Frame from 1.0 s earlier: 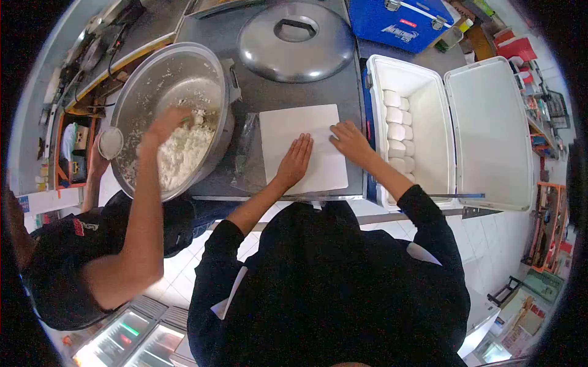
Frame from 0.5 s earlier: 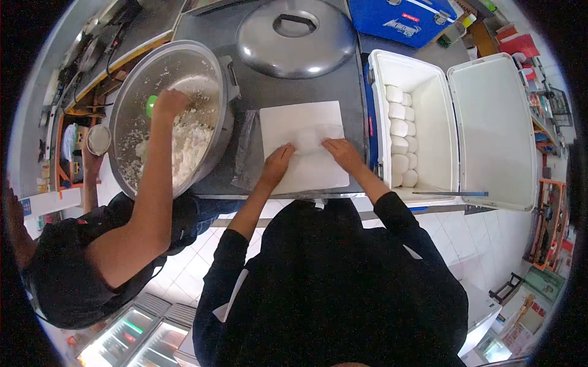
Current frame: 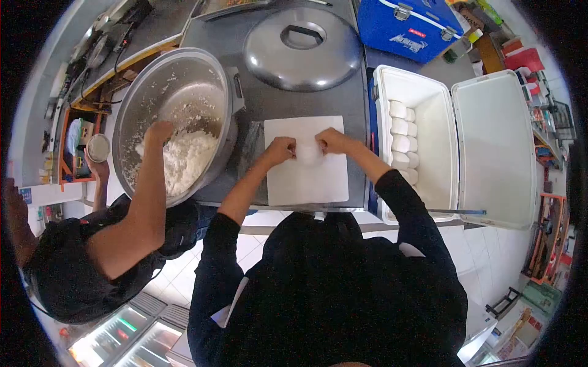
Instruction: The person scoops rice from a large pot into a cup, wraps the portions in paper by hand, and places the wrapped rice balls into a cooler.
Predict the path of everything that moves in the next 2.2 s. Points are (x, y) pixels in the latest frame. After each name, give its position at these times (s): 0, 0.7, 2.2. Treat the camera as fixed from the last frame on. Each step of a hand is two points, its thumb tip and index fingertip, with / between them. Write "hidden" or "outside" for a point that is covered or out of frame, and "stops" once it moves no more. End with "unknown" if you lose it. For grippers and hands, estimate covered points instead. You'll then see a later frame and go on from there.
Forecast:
rice ball in white wrapping paper: (308, 150) (307, 161) (448, 167)
left hand: (296, 159)/(295, 150) (294, 164)/(294, 150) (454, 166)/(445, 156)
right hand: (322, 151)/(324, 144) (313, 180)/(312, 155) (450, 176)/(451, 158)

